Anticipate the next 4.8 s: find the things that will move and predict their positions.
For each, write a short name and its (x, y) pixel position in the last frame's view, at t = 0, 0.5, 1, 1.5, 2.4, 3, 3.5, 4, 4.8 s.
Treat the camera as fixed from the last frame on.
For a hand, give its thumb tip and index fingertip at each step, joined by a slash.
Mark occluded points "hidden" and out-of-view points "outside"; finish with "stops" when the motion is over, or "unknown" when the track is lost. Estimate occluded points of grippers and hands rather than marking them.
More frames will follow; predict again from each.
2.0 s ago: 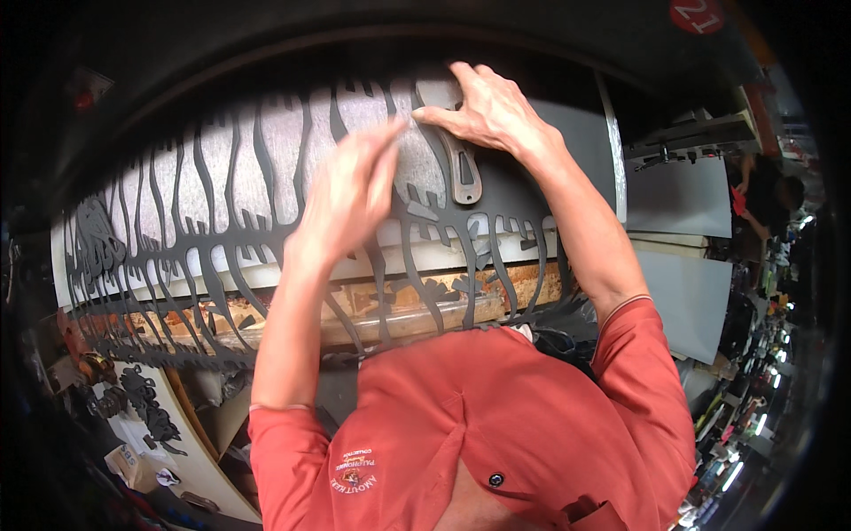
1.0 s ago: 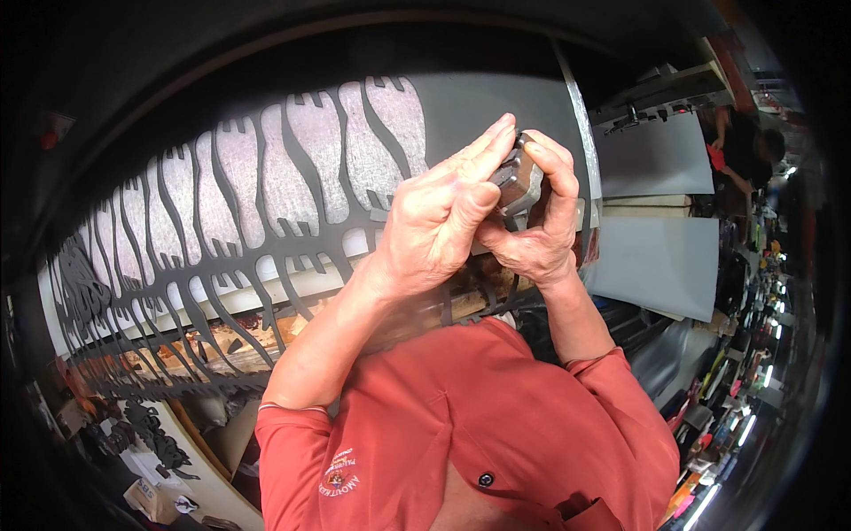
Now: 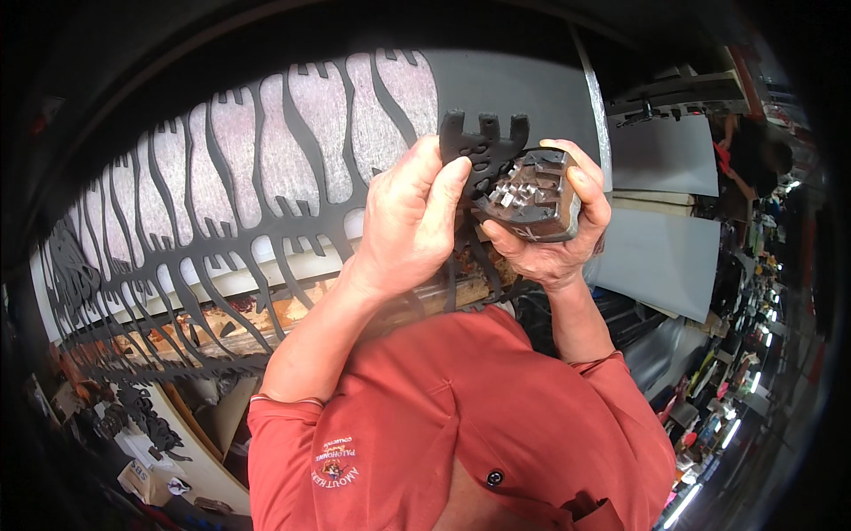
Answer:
metal cutting die: (532, 196) (528, 196) (522, 195) (516, 164) (471, 114) (470, 118) (474, 125) hidden hidden
black pronged cut-out piece: (483, 150) (460, 139) (289, 109) (94, 214) hidden hidden hidden hidden hidden
sliding wooden press tray with white cutting board: (316, 265) (316, 265) (316, 265) (316, 265) (316, 265) (316, 265) (331, 263) (322, 271) (380, 267)
left hand: (462, 163)/(473, 149) (442, 147)/(459, 126) (254, 101)/(279, 96) (93, 208)/(75, 213) (441, 163)/(450, 114) (406, 186)/(415, 139) (371, 290)/(374, 283) (365, 276)/(366, 276) (357, 256)/(347, 258)
right hand: (470, 222)/(567, 168) (470, 222)/(565, 167) (490, 226)/(586, 172) (494, 189)/(564, 98) (450, 175)/(474, 113) (458, 177)/(490, 112) (458, 166)/(493, 117) (428, 196)/(432, 200) (426, 243)/(430, 235)

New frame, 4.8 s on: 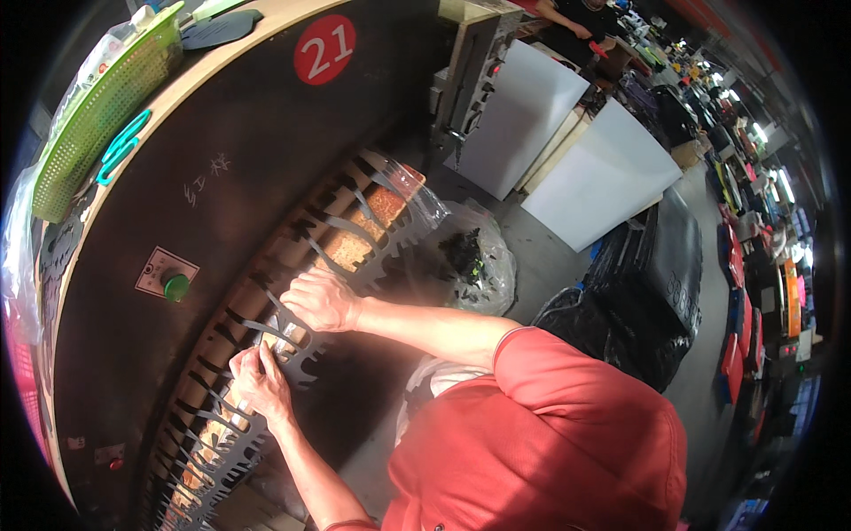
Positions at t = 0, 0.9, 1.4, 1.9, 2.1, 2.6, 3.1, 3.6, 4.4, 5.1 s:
metal cutting die: hidden (258, 223) (245, 223) (241, 211) (255, 185) (269, 192) (269, 202) (266, 199) (279, 181) (287, 201)
black pronged cut-out piece: hidden hidden hidden hidden (268, 197) (269, 199) (253, 203) (263, 203) (177, 262) (189, 272)
sliding wooden press tray with white cutting board: (266, 339) (246, 321) (209, 327) stops
left hand: (262, 346)/(260, 352) (271, 351)/(270, 357) (234, 278)/(226, 258) (257, 249)/(238, 225) (264, 246)/(241, 224) (289, 206)/(249, 181) (234, 212)/(246, 198) (265, 220)/(250, 188) (153, 285)/(159, 268) (181, 267)/(177, 271)
right hand: (290, 306)/(289, 300) (303, 309)/(294, 302) (262, 252)/(247, 215) (258, 226)/(247, 208) (265, 173)/(255, 180) (267, 173)/(256, 182) (274, 177)/(256, 187) (277, 174)/(256, 181) (304, 159)/(289, 170) (264, 195)/(263, 172)

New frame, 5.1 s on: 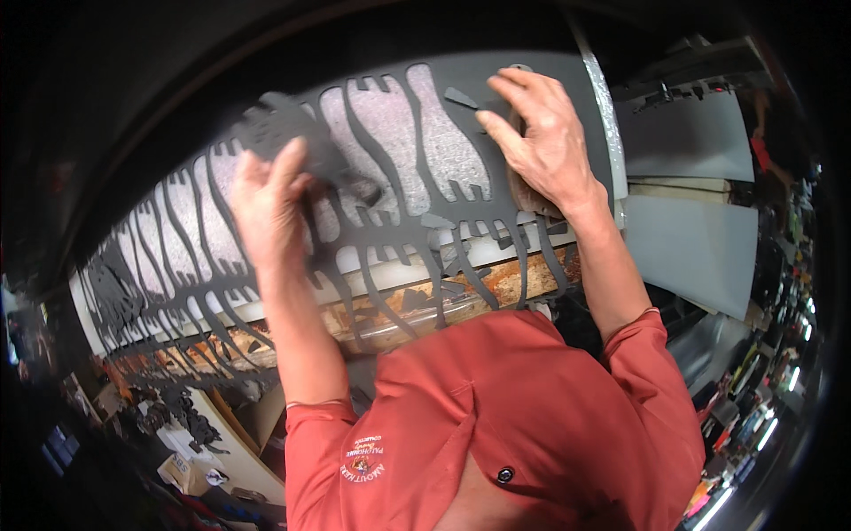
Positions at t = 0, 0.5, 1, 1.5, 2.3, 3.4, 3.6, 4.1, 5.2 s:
metal cutting die: (528, 170) (524, 146) (485, 162) (496, 164) (545, 139) (514, 127) stops
black pronged cut-out piece: (303, 146) (277, 148) (277, 148) (277, 148) (277, 148) (267, 139) (331, 144) (359, 151) (345, 164)
left hand: (295, 139)/(281, 136) (384, 156)/(356, 116) (460, 197)/(464, 161) (464, 200)/(461, 159) (416, 188)/(421, 175) (270, 152)/(257, 132) (339, 187)/(328, 155) (380, 197)/(370, 169) (366, 192)/(355, 169)
right hand: (492, 116)/(508, 81) (500, 207)/(531, 134) (471, 242)/(485, 193) (487, 241)/(476, 203) (516, 202)/(518, 169) (405, 187)/(403, 184) (402, 183)/(395, 176) (399, 176)/(403, 174) (398, 198)/(402, 181)

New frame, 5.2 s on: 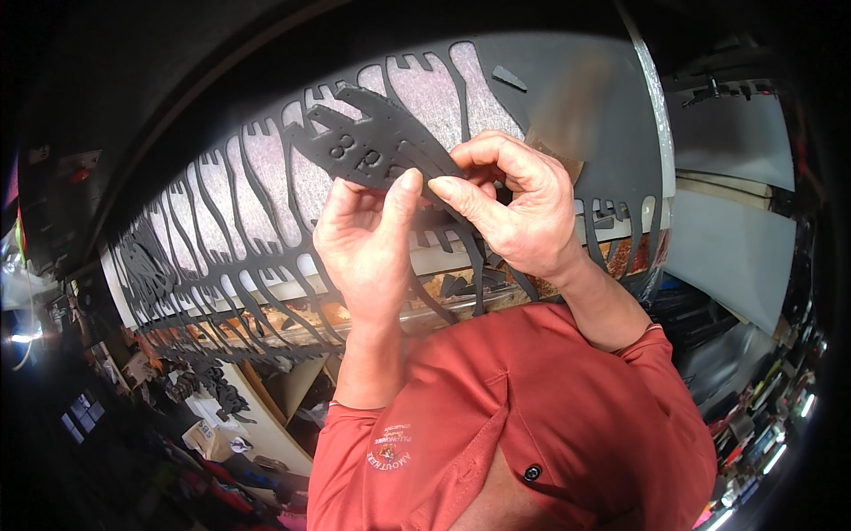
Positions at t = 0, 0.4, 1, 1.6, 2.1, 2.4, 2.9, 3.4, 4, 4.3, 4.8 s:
metal cutting die: (568, 119) (568, 119) (568, 119) (568, 119) (549, 128) (556, 132) (584, 131) (610, 107) (529, 109) (536, 98) (539, 93)
black pronged cut-out piece: (386, 149) (383, 149) (396, 150) (403, 147) (340, 143) (195, 192) hidden hidden hidden hidden hidden
left hand: (407, 179)/(396, 155) (407, 174)/(395, 148) (410, 178)/(393, 153) (398, 172)/(396, 161) (361, 165)/(364, 167) (199, 200)/(190, 201) (172, 206)/(162, 203) (523, 115)/(515, 64) (492, 170)/(488, 129) (507, 168)/(507, 127) (511, 158)/(513, 122)
right hand: (441, 187)/(446, 169) (439, 184)/(443, 169) (447, 185)/(455, 174) (447, 186)/(454, 177) (535, 160)/(545, 129) (536, 173)/(559, 126) (571, 187)/(582, 132) (615, 154)/(627, 91) (551, 95)/(505, 84) (524, 117)/(539, 55) (518, 129)/(534, 58)

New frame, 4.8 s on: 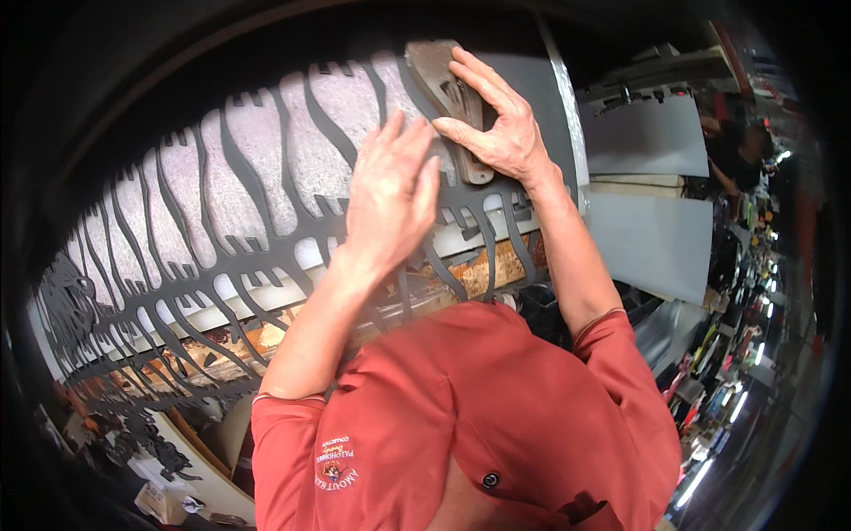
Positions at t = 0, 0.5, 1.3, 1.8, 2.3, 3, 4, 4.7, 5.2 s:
metal cutting die: (452, 104) (454, 113) (417, 139) (417, 139) (417, 139) (417, 139) (417, 139) (410, 135) (495, 169)
large black sheet with cut-out holes: (273, 252) (273, 252) (309, 222) (296, 228) (240, 271) stops
sliding wooden press tray with white cutting board: (299, 289) (333, 269) (344, 261) (344, 261) (302, 270) (315, 257) (304, 254) (328, 276) (328, 276)
left hand: (428, 162)/(430, 126) (365, 307)/(363, 299) (224, 290)/(247, 296) (310, 324)/(309, 314) (344, 287)/(342, 289) (343, 275)/(336, 282) (356, 291)/(347, 297) (342, 122)/(335, 96) (337, 124)/(333, 97)
right hand: (434, 134)/(452, 66) (452, 166)/(473, 106) (545, 160)/(569, 141) (521, 171)/(535, 155) (520, 163)/(523, 154) (416, 268)/(415, 266) (423, 273)/(421, 268) (363, 117)/(401, 67) (451, 197)/(531, 126)

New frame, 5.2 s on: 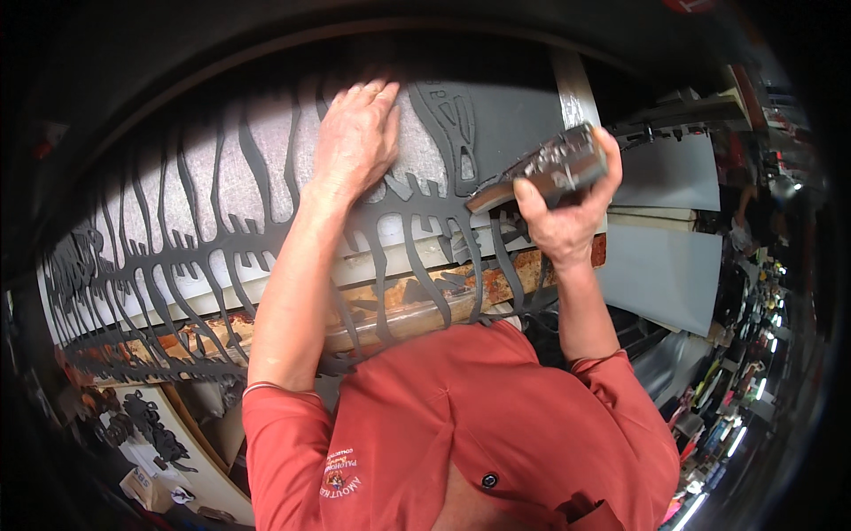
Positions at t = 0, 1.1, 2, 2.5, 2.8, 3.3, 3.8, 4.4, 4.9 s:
metal cutting die: (548, 169) (547, 195) (547, 195) (547, 195) (547, 195) (511, 139) (523, 132) (526, 133) (504, 139)
black pronged cut-out piece: (449, 126) (448, 126) (529, 81) (554, 203) (460, 162) (420, 153) (176, 199) hidden hidden
left hand: (392, 108)/(391, 83) (437, 114)/(436, 117) (414, 105)/(401, 70) (418, 86)/(405, 76) (458, 155)/(464, 134) (438, 179)/(422, 150) (176, 206)/(165, 191) (136, 178)/(128, 166) (444, 150)/(445, 113)
right hand: (511, 187)/(592, 125) (474, 127)/(457, 93) (528, 83)/(521, 76) (521, 176)/(523, 145) (483, 190)/(460, 155) (501, 152)/(518, 118) (524, 145)/(537, 115) (517, 159)/(538, 99) (520, 170)/(515, 127)

